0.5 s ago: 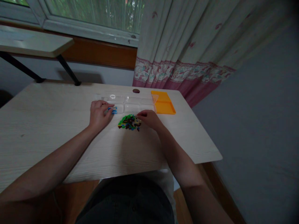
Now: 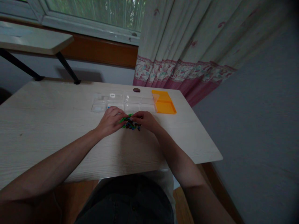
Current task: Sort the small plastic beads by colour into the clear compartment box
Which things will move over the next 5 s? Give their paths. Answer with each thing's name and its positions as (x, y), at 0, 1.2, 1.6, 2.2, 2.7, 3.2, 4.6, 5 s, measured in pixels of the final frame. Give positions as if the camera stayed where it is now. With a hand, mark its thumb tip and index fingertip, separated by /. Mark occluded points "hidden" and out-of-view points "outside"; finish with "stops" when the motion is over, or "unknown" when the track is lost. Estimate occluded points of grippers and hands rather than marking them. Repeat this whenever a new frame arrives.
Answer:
left hand: (126, 122)/(129, 117) (114, 108)/(114, 112) (112, 106)/(111, 109) (113, 108)/(111, 109) (112, 108)/(111, 108) (117, 111)/(117, 110) (124, 120)/(128, 116) (124, 119)/(127, 115)

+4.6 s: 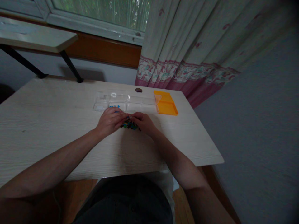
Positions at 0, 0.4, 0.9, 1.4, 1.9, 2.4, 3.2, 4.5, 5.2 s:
small grey bead: (129, 116) (129, 115) (129, 114) (124, 111) (119, 107) (119, 107) (114, 105) hidden hidden
small grey bead: hidden hidden hidden hidden hidden hidden hidden (129, 119) (124, 112)
left hand: (126, 120)/(129, 116) (126, 119)/(129, 115) (125, 119)/(129, 115) (122, 114)/(125, 112) (118, 108)/(116, 109) (118, 109)/(116, 109) (113, 106)/(111, 106) (128, 122)/(128, 120) (123, 113)/(123, 114)
right hand: (130, 117)/(128, 120) (129, 117)/(127, 119) (129, 117)/(127, 119) (132, 120)/(130, 120) (134, 127)/(132, 127) (133, 127)/(131, 128) (136, 118)/(134, 117) (128, 119)/(129, 123) (130, 125)/(128, 124)

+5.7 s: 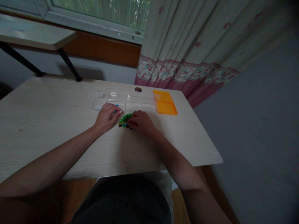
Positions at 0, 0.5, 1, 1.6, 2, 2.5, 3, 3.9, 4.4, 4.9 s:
small grey bead: (122, 111) (122, 111) (122, 111) (122, 111) (122, 111) (112, 104) hidden hidden hidden hidden
left hand: (122, 112)/(121, 112) (121, 112)/(121, 112) (121, 112)/(122, 112) (121, 111)/(121, 111) (121, 112)/(120, 111) (112, 103)/(109, 105) (122, 114)/(124, 111) stops
right hand: (130, 123)/(128, 123) (127, 125)/(127, 123) (127, 124)/(127, 123) (128, 124)/(128, 122) (131, 120)/(128, 119) (131, 119)/(131, 119) (132, 114)/(132, 117) (131, 125)/(129, 117) (137, 124)/(133, 121) (129, 127)/(128, 124)

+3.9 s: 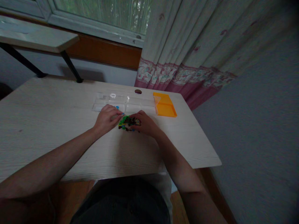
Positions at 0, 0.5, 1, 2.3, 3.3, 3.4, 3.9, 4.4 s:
small blue-grey bead: (123, 114) (123, 113) (123, 113) (123, 113) (123, 113) (124, 113) (123, 113) (113, 107)
left hand: (123, 116)/(123, 115) (122, 114)/(122, 113) (122, 114)/(122, 114) (122, 114)/(123, 114) (123, 114)/(122, 114) (123, 115)/(122, 114) (123, 115)/(122, 114) (113, 107)/(111, 108)
right hand: (131, 127)/(129, 118) (137, 126)/(133, 123) (129, 129)/(128, 126) (131, 125)/(129, 125) (131, 125)/(129, 125) (131, 125)/(128, 125) (131, 125)/(129, 125) (134, 121)/(132, 120)

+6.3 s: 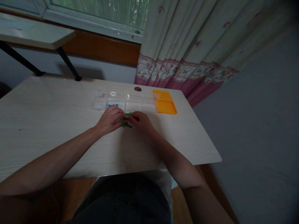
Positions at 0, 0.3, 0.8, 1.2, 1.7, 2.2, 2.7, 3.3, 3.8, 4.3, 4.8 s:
small grey bead: (127, 117) (123, 114) (120, 110) (120, 110) (120, 110) (119, 108) hidden hidden hidden hidden hidden
small grey bead: hidden hidden hidden hidden hidden hidden (129, 117) (126, 117) (127, 115) (127, 115) (120, 109)
left hand: (126, 122)/(127, 118) (124, 116)/(124, 116) (120, 110)/(119, 112) (120, 110)/(120, 112) (120, 110)/(119, 112) (118, 109)/(117, 107) (114, 107)/(117, 103) (126, 120)/(127, 118) (126, 120)/(126, 115) (125, 118)/(124, 116) (119, 110)/(119, 111)
right hand: (127, 117)/(128, 121) (129, 118)/(127, 118) (130, 121)/(129, 120) (129, 122)/(127, 120) (129, 121)/(129, 121) (129, 121)/(128, 121) (130, 118)/(129, 118) (126, 119)/(127, 119) (128, 116)/(127, 118) (129, 116)/(127, 119) (126, 124)/(124, 124)

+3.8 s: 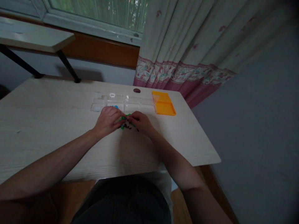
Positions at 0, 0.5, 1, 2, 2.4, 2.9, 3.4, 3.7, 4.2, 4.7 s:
small grey bead: (127, 117) (126, 117) (119, 111) (119, 110) (114, 107) hidden hidden hidden hidden hidden
small grey bead: hidden hidden hidden hidden hidden (130, 115) (128, 115) (126, 116) (127, 116) (124, 114)
left hand: (125, 121)/(125, 117) (124, 120)/(123, 118) (119, 111)/(119, 113) (119, 111)/(118, 111) (114, 108)/(112, 107) (112, 107)/(112, 106) (124, 118)/(126, 113) (124, 120)/(127, 116) (124, 120)/(127, 116) (123, 116)/(124, 115)
right hand: (127, 118)/(127, 120) (128, 117)/(127, 120) (125, 126)/(123, 125) (124, 125)/(124, 126) (129, 118)/(128, 118) (130, 116)/(129, 116) (129, 116)/(129, 116) (127, 117)/(127, 118) (127, 117)/(126, 119) (128, 119)/(125, 118)

